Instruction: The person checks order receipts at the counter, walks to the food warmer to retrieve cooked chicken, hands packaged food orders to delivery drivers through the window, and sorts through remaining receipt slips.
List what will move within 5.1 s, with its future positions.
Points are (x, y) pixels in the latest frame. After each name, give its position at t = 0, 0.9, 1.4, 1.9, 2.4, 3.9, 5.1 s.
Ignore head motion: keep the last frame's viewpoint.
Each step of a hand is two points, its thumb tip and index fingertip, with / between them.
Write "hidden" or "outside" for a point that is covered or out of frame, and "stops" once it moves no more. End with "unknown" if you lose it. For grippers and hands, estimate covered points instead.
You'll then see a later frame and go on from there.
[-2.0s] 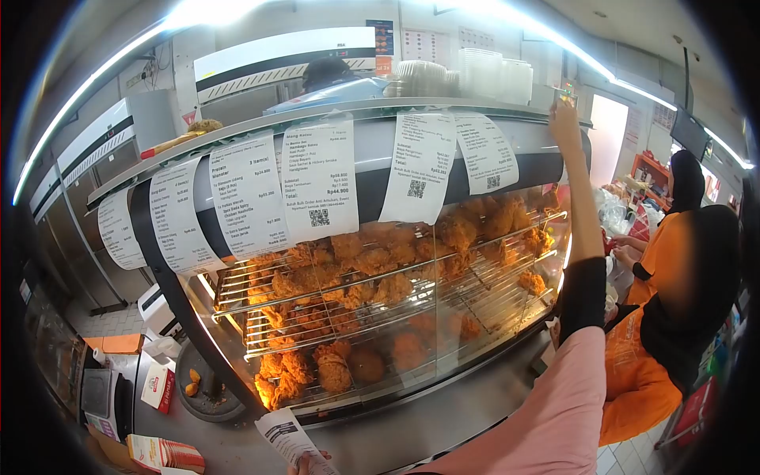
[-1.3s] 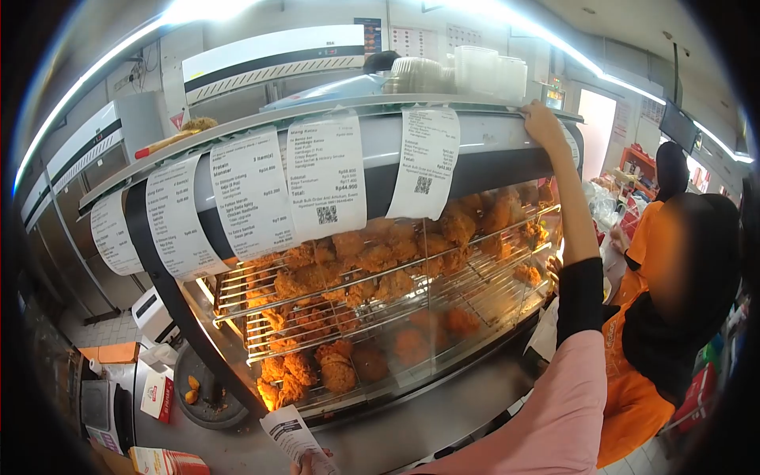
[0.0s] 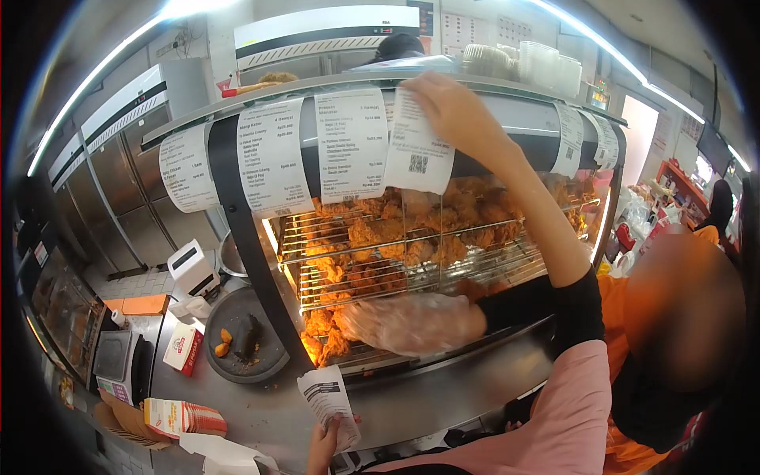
order receipt with black header: (329, 404) (311, 407) (306, 407) (305, 408) (303, 408) (284, 397) (269, 160)
white order receipt: (188, 170) (188, 170) (188, 170) (188, 170) (188, 170) (342, 161) (358, 140)
white order receipt with QR code: (273, 160) (273, 160) (273, 160) (282, 163) (441, 153) stops
white order receipt with QR code: (351, 145) (355, 149) (493, 150) (500, 150) stops
white order receipt with QR code: (420, 142) (541, 140) stops
left hand: (335, 418)/(343, 417) (319, 419)/(331, 418) (315, 419)/(328, 419) (315, 419)/(328, 419) (311, 419)/(323, 418) (294, 407)/(308, 403) (326, 392)/(343, 388)
right hand: (424, 94)/(413, 86) (345, 101)/(340, 90) (488, 90)/(487, 86) (296, 118)/(285, 99) (448, 83)/(438, 78) (314, 96)/(337, 97) (278, 103)/(286, 103)

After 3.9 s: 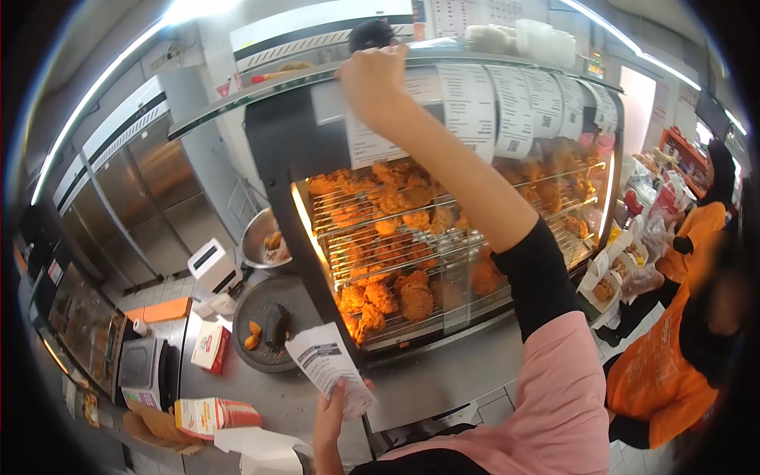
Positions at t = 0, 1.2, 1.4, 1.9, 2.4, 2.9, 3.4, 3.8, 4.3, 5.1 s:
order receipt with black header: (330, 368) (303, 137) (295, 143) (376, 112) hidden hidden hidden hidden hidden hidden
white order receipt: (373, 133) (386, 113) (386, 113) (386, 113) hidden hidden hidden hidden hidden hidden
left hand: (340, 379)/(352, 376) (373, 357)/(388, 352) (399, 353)/(411, 347) (493, 360)/(499, 359) (574, 440)/(571, 443) unknown
right hand: (343, 76)/(362, 77) (310, 83)/(316, 84) (301, 93)/(303, 91) (375, 186)/(376, 143) outside unknown

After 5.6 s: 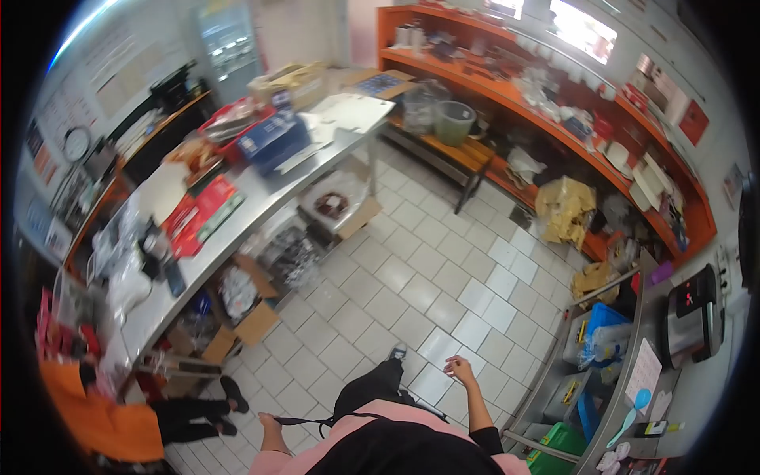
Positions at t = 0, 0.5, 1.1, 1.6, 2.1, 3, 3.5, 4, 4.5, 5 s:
bagged blue and orange box with receipt: hidden (575, 124) (575, 124) (575, 124) (573, 116) (569, 104) stops
long white receipt slip: hidden hidden (590, 155) (590, 155) (590, 155) (586, 153) (572, 106) (547, 94) hidden hidden
small curled receipt slip: hidden hidden (588, 129) (588, 129) (588, 129) (588, 129) (572, 104) hidden hidden hidden
left hand: (259, 408)/(267, 410) (440, 212)/(438, 220) (427, 209)/(422, 213) (492, 139)/(488, 138) (496, 146)/(494, 152) (545, 100)/(542, 104) (558, 89)/(557, 91) (548, 85)/(546, 88) (527, 90)/(523, 92) (531, 93)/(525, 96)
right hand: (452, 362)/(448, 362) (506, 320)/(502, 324) (549, 164)/(547, 165) (579, 116)/(586, 115) (583, 106)/(584, 105) (584, 140)/(590, 143) (572, 101)/(573, 101) (553, 85)/(552, 86) (547, 80)/(547, 80) (559, 96)/(560, 97)

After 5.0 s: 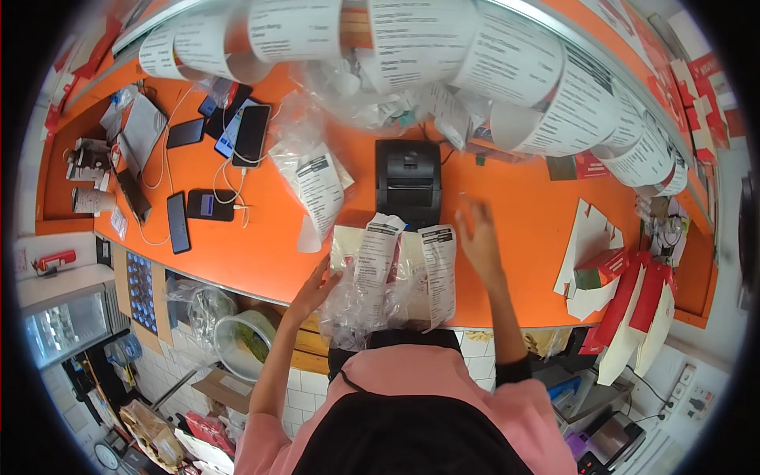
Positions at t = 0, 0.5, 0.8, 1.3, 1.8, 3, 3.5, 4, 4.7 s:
bagged cream food packet with receipt: (360, 279) (415, 286) (474, 281) (495, 277) stops
bagged cream food packet with receipt: (426, 278) (466, 276) (514, 266) (536, 234) stops
left hand: (342, 273)/(330, 251) (402, 278)/(391, 254) (455, 272)/(444, 253) (409, 310)/(416, 303) (399, 405)/(401, 400) (320, 474)/(321, 470) outside/(310, 474) outside outside
right hand: (456, 219)/(463, 201) (485, 293)/(495, 277) (531, 285)/(543, 274) (473, 267)/(471, 250) (357, 379)/(349, 374) outside outside stops

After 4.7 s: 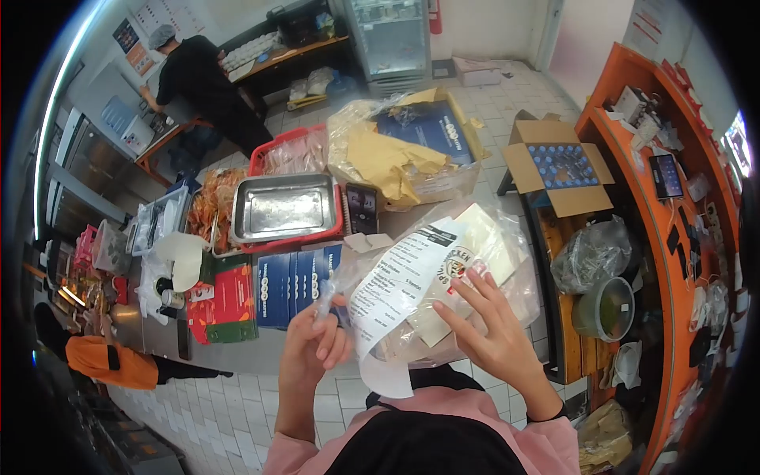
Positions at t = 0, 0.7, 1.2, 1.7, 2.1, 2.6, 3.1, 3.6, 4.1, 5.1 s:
large clear bag of red food boxes: (433, 291) (433, 291) (433, 291) (554, 426) (599, 406) (683, 393) (696, 374) (706, 371) (702, 363) (701, 364)
left hand: (316, 320)/(338, 291) (440, 294)/(460, 291) (509, 364)/(504, 329) (629, 457)/(614, 467) (630, 438)/(622, 432) unknown
right hand: (456, 335)/(445, 301) (440, 393)/(465, 372) outside outside (575, 469)/(572, 467) (616, 460)/(613, 459) (704, 392)/(703, 388) (710, 385)/(709, 380) (715, 369)/(714, 364) unknown

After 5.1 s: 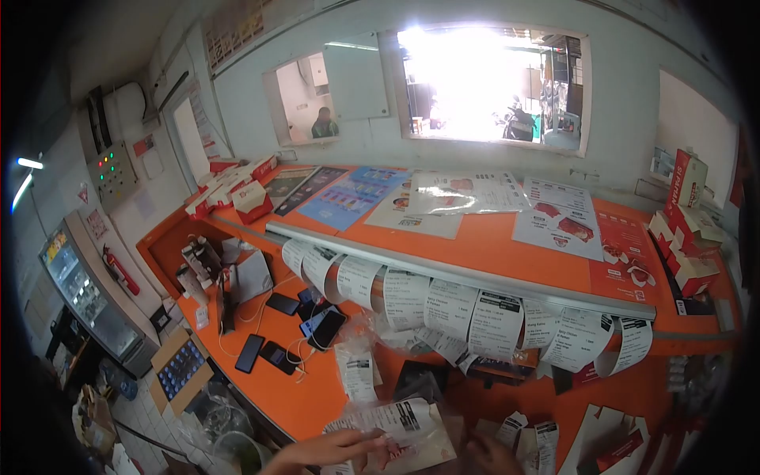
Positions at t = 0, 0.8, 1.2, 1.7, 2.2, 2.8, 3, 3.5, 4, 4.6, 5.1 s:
large clear bag of red food boxes: (398, 439) (384, 453) (372, 457) (379, 442) (367, 454) (373, 441) (365, 444) (368, 444) (400, 459) (451, 454) (473, 143)
left hand: (384, 445)/(390, 451) outside/(315, 460) (295, 458)/(287, 449) (273, 437)/(270, 434) (283, 450)/(288, 441) (327, 471)/(340, 440) outside/(345, 446) (270, 388)/(279, 392) (325, 444)/(350, 443) (327, 457)/(381, 460) (386, 259)/(424, 252)
right hand: (478, 444)/(475, 432) (396, 472)/(413, 469) outside (302, 458)/(295, 447) outside/(403, 469) (410, 473)/(424, 455) (385, 467)/(396, 452) (367, 441)/(375, 431) outside unknown

